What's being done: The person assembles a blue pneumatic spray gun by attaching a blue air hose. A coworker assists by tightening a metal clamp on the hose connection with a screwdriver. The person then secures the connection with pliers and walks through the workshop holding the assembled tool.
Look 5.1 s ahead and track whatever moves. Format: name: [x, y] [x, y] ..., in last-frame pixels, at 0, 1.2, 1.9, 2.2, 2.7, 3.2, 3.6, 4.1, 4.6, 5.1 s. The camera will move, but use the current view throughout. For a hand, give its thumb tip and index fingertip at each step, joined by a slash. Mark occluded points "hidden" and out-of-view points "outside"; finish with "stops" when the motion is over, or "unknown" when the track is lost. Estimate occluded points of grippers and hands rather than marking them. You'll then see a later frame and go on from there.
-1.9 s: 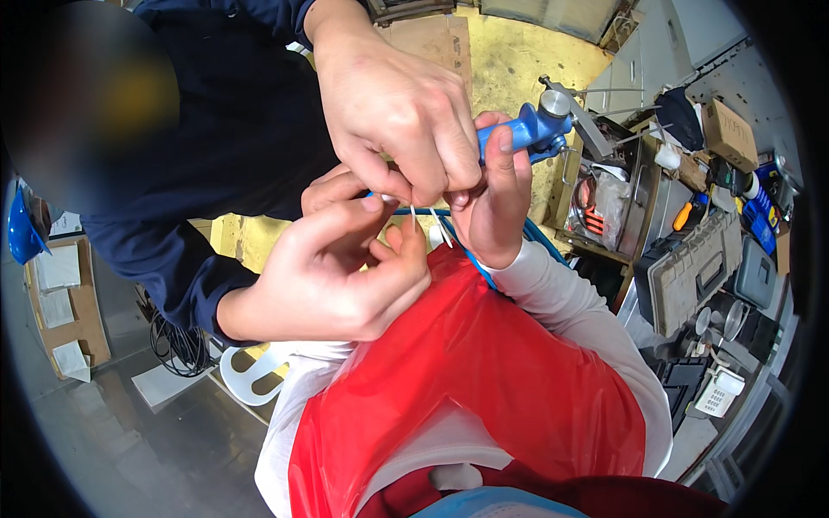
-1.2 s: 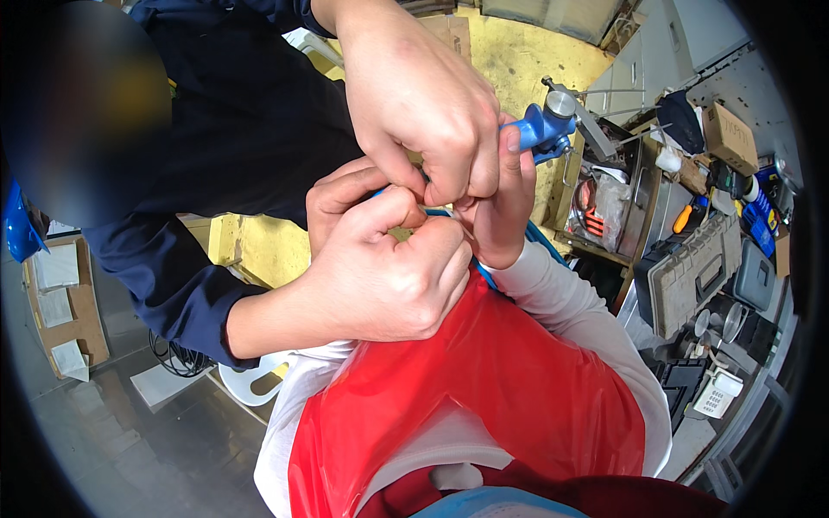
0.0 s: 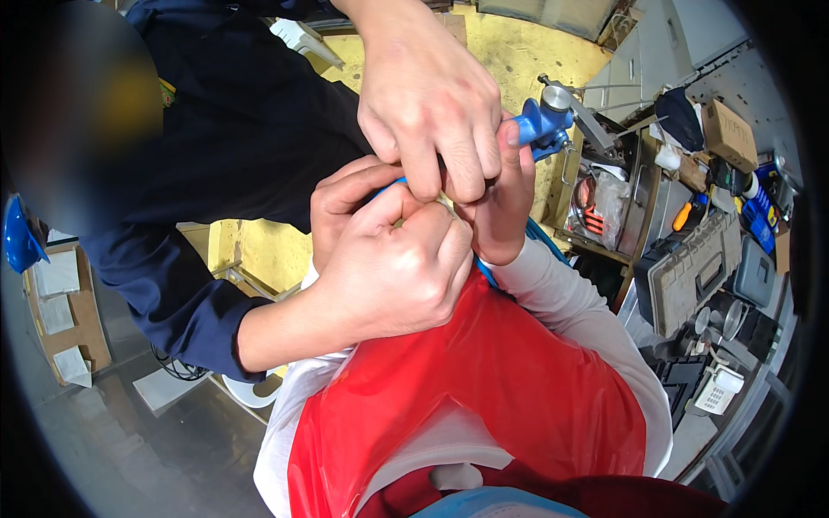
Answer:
blue pneumatic spray gun: [522, 129] [517, 124] [502, 109] [493, 111] [508, 101] [488, 110] [490, 117] [482, 117] [487, 124] [467, 135]
blue air hose: [392, 184] [436, 150] [422, 132] [412, 134] [409, 260] [404, 155] [401, 166] [392, 172] [399, 172] [377, 185]
left hand: [429, 216]/[433, 222] [431, 197]/[428, 199] [392, 167]/[387, 186] [380, 160]/[368, 176] [395, 167]/[387, 157] [411, 167]/[400, 148] [407, 178]/[397, 160] [401, 180]/[390, 160] [406, 181]/[396, 163] [394, 188]/[377, 166]
right hand: [528, 114]/[457, 112] [517, 108]/[465, 138] [498, 98]/[448, 114] [488, 101]/[449, 111] [483, 101]/[460, 86] [509, 96]/[469, 95] [509, 104]/[471, 102] [500, 104]/[461, 104] [506, 111]/[469, 106] [488, 122]/[455, 114]

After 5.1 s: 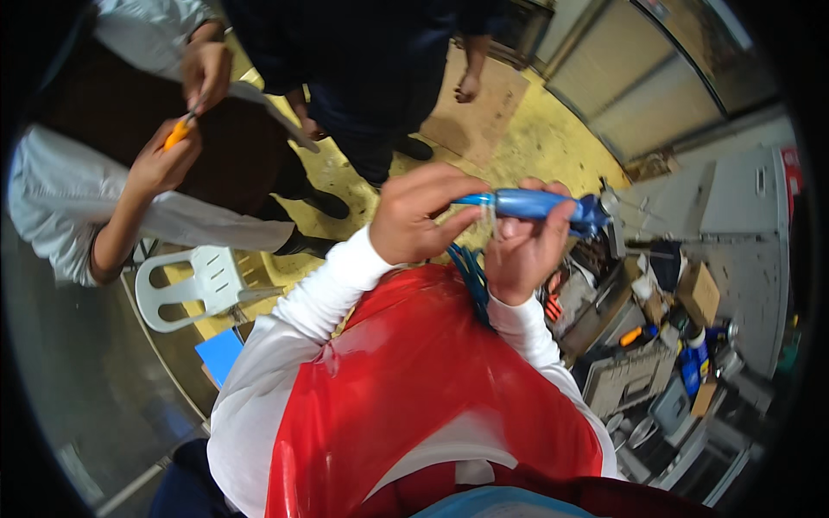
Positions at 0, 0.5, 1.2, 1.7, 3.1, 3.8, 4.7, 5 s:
blue pneumatic spray gun: [554, 207] [555, 208] [556, 206] [557, 209] [548, 208] [550, 208] [558, 222] [557, 225]
blue air hose: [469, 199] [471, 204] [473, 204] [474, 207] [467, 205] [470, 206] [477, 225] [478, 231]
left hand: [479, 210]/[484, 186] [477, 213]/[485, 190] [476, 220]/[483, 193] [479, 222]/[484, 195] [471, 213]/[478, 189] [474, 217]/[480, 193] [478, 234]/[486, 215] [477, 241]/[482, 224]

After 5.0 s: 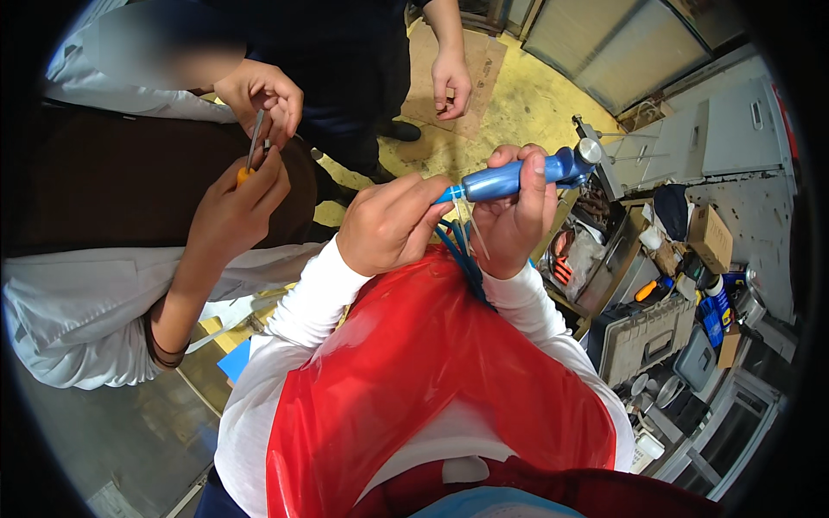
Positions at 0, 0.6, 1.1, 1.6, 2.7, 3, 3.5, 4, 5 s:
blue pneumatic spray gun: [528, 175] [525, 168] [520, 169] [522, 165] [533, 148] [534, 150] [531, 149] [530, 154] [530, 156]
blue air hose: [444, 197] [441, 193] [435, 200] [438, 197] [446, 180] [445, 181] [441, 182] [445, 189] [435, 199]
left hand: [445, 207]/[446, 188] [438, 201]/[440, 187] [435, 208]/[436, 196] [436, 203]/[437, 188] [450, 189]/[451, 172] [450, 191]/[451, 173] [449, 192]/[450, 181] [442, 196]/[447, 176] [447, 208]/[450, 197]
right hand: [543, 155]/[519, 151] [533, 149]/[519, 146] [533, 146]/[509, 149] [533, 142]/[514, 142] [542, 124]/[528, 125] stops

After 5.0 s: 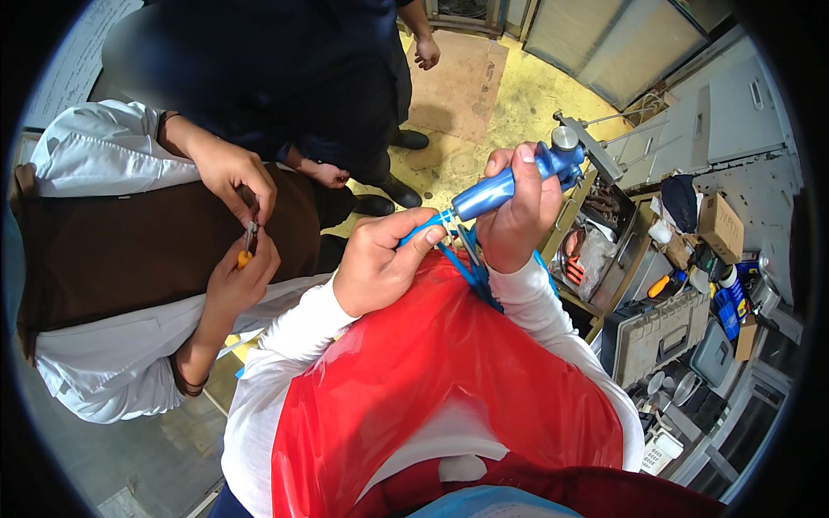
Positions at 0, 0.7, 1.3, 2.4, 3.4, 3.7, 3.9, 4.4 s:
blue pneumatic spray gun: [517, 177] [513, 175] [512, 176] [498, 156] [499, 150] [509, 143] [514, 140] [503, 133]
blue air hose: [427, 227] [433, 223] [430, 226] [336, 228] [316, 152] [321, 130] [332, 129] [336, 169]
left hand: [439, 234]/[442, 224] [434, 231]/[435, 216] [432, 231]/[433, 218] [334, 233]/[347, 221] [318, 171]/[330, 156] [319, 142]/[334, 132] [332, 138]/[342, 134] [337, 164]/[342, 167]
right hand: [526, 148]/[515, 151] [521, 145]/[510, 146] [526, 145]/[509, 148] [518, 145]/[497, 133] [512, 134]/[497, 128] [522, 129]/[506, 123] [527, 126]/[511, 119] [514, 120]/[500, 116]

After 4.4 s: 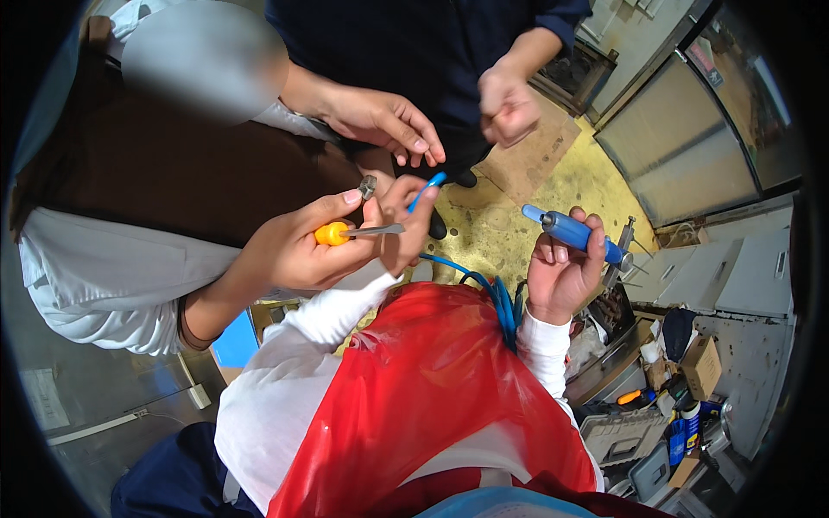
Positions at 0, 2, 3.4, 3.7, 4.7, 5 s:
blue pneumatic spray gun: [588, 240] [578, 298] [556, 298] [551, 297] [555, 301] [557, 302]
blue air hose: [424, 193] [490, 266] [473, 270] [467, 269] [456, 297] [475, 317]
left hand: [428, 190]/[428, 192] [494, 302]/[518, 304] [543, 362]/[558, 357] [547, 360]/[555, 360] [519, 364]/[524, 368] [406, 383]/[409, 385]
right hand: [602, 234]/[592, 224] [589, 290]/[584, 276] [590, 300]/[591, 291] [592, 301]/[592, 291] [570, 294]/[570, 284] [559, 289]/[557, 277]

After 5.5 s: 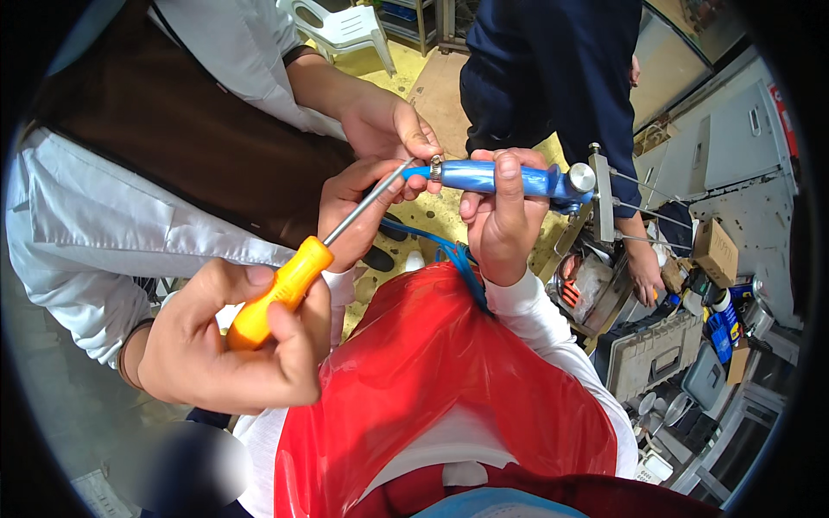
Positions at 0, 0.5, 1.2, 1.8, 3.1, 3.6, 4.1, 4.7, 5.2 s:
blue air hose: [413, 172] [422, 175] [443, 149] [469, 158] [461, 139] [461, 136] [465, 136] [454, 145] [475, 137]
left hand: [293, 298]/[310, 307] [292, 308]/[270, 261] [325, 266]/[295, 207] [336, 327]/[309, 226] [342, 268]/[321, 218] [342, 276]/[324, 218] [348, 275]/[320, 226] [346, 292]/[339, 239] [421, 290]/[374, 266]

